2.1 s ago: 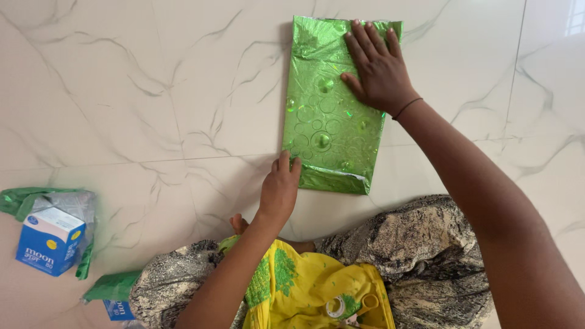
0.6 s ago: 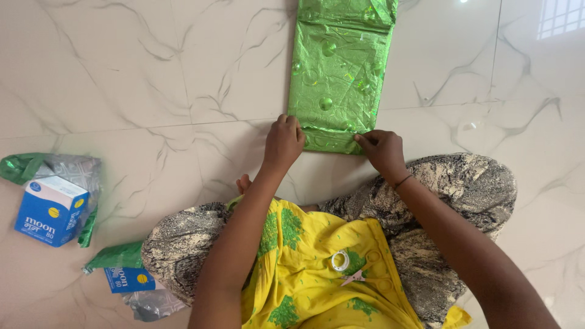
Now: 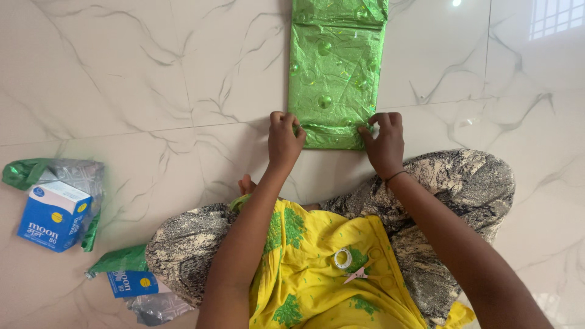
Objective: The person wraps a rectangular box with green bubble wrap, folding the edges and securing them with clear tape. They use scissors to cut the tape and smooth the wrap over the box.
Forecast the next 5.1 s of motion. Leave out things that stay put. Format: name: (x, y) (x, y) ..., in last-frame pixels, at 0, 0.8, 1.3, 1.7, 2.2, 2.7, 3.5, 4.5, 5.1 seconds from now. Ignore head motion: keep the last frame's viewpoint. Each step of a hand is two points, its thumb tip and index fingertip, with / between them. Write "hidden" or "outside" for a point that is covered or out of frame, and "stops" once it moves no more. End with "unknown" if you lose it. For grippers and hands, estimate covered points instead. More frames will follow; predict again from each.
left hand: (300, 129)/(295, 120) (321, 137)/(316, 122) (321, 133)/(316, 129) (321, 132)/(315, 131) (322, 132)/(317, 130) (318, 132)/(316, 129) (313, 134)/(314, 127) (305, 128)/(305, 129) (306, 127)/(302, 128)
right hand: (362, 129)/(370, 126) (346, 141)/(352, 128) (355, 134)/(359, 125) (353, 140)/(358, 128) (347, 142)/(352, 132) (351, 139)/(355, 135) (350, 136)/(354, 133) stops

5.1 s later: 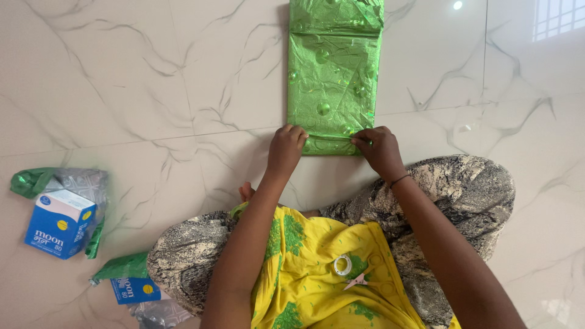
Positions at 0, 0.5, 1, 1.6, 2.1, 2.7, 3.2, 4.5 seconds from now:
box wrapped in shiny green wrap: (335, 73) (332, 73) (334, 73) (335, 75) (334, 75) (332, 71) (309, 53) (298, 49)
left hand: (306, 134)/(302, 136) (306, 137)/(298, 129) (312, 142)/(311, 134) (303, 140)/(309, 138) (307, 138)/(300, 137) (307, 132)/(338, 124) (317, 112)/(348, 99) (309, 109)/(339, 95)
right hand: (352, 141)/(355, 137) (352, 141)/(357, 136) (353, 140)/(357, 136) (353, 142)/(357, 137) (352, 143)/(358, 137) (354, 135)/(364, 130) (354, 105)/(360, 97) (481, 126)/(488, 115)

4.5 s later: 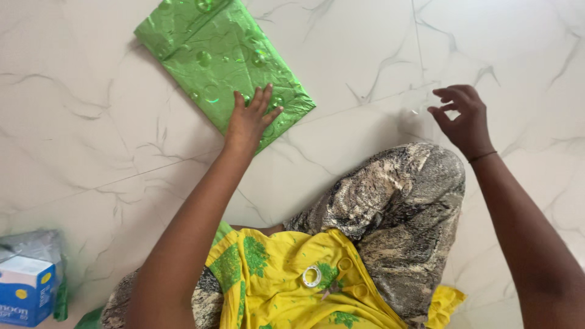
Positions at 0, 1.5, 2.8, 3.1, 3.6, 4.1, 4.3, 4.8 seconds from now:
box wrapped in shiny green wrap: (225, 68) (236, 80) (237, 78) (237, 76) (240, 77) (227, 67) (229, 59) (241, 56)
small piece of clear tape: (412, 113) (315, 106) hidden hidden hidden hidden hidden hidden
left hand: (255, 126)/(282, 104) (268, 125)/(291, 109) (266, 124)/(288, 104) (267, 121)/(290, 104) (266, 119)/(290, 103) (257, 113)/(285, 101) (253, 107)/(283, 97) (260, 106)/(285, 95)
right hand: (431, 107)/(436, 94) (321, 102)/(321, 96) (309, 139)/(287, 121) (316, 142)/(289, 135) (314, 145)/(296, 141) (499, 144)/(502, 134) (496, 169)/(497, 163) (456, 201)/(471, 186)

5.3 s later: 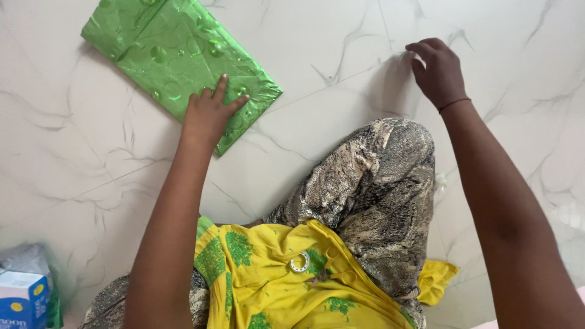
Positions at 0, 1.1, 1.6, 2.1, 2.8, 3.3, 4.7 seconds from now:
box wrapped in shiny green wrap: (181, 62) (191, 77) (196, 85) (190, 92) (186, 93) (189, 93) (192, 89)
left hand: (217, 109)/(245, 96) (216, 113)/(247, 97) (221, 120)/(246, 102) (221, 119)/(230, 93) (220, 140)/(220, 140) (220, 139)/(223, 136) (232, 134)/(240, 119)
right hand: (409, 60)/(408, 54) (423, 73)/(427, 75) (247, 130)/(249, 128) (226, 127)/(226, 123) (226, 124)/(230, 121) (225, 126)/(230, 120) (239, 120)/(246, 109)

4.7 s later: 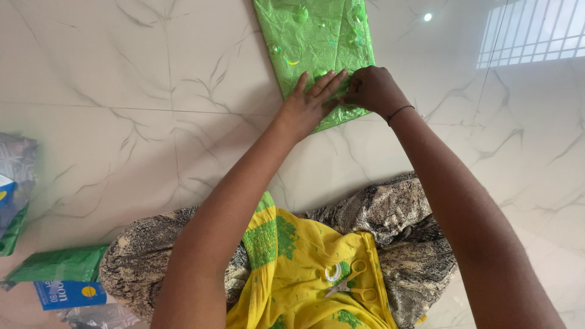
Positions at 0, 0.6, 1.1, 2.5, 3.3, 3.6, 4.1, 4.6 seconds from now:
box wrapped in shiny green wrap: (315, 46) (317, 41) (317, 35) (318, 30) (319, 32) (317, 34) (322, 37) (341, 44)
left hand: (324, 110)/(339, 100) (327, 112)/(344, 102) (330, 114)/(343, 98) (326, 117)/(339, 104) (326, 115)/(338, 105) (327, 113)/(338, 105) (320, 110)/(322, 103) (316, 113)/(322, 108)
right hand: (342, 102)/(356, 95) (343, 99)/(360, 94) (346, 97)/(360, 92) (345, 94)/(362, 88) (347, 97)/(361, 86) (346, 87)/(359, 85) (360, 75)/(358, 79) (410, 69)/(404, 72)

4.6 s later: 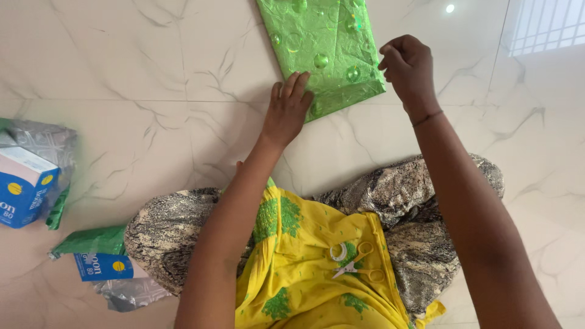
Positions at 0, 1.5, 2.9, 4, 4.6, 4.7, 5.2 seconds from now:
box wrapped in shiny green wrap: (318, 35) (317, 41) (312, 42) (312, 45) (311, 37) (308, 36) (322, 85)
left hand: (302, 103)/(307, 97) (319, 125)/(319, 117) (310, 104)/(304, 103) (302, 105)/(309, 97) (301, 109)/(307, 94) (300, 110)/(305, 95) (298, 162)/(306, 152)
right hand: (386, 50)/(382, 54) (362, 110)/(364, 98) (356, 88)/(364, 82) (359, 77)/(376, 68) (384, 57)/(380, 56) (382, 67)/(381, 58) (372, 140)/(373, 130)

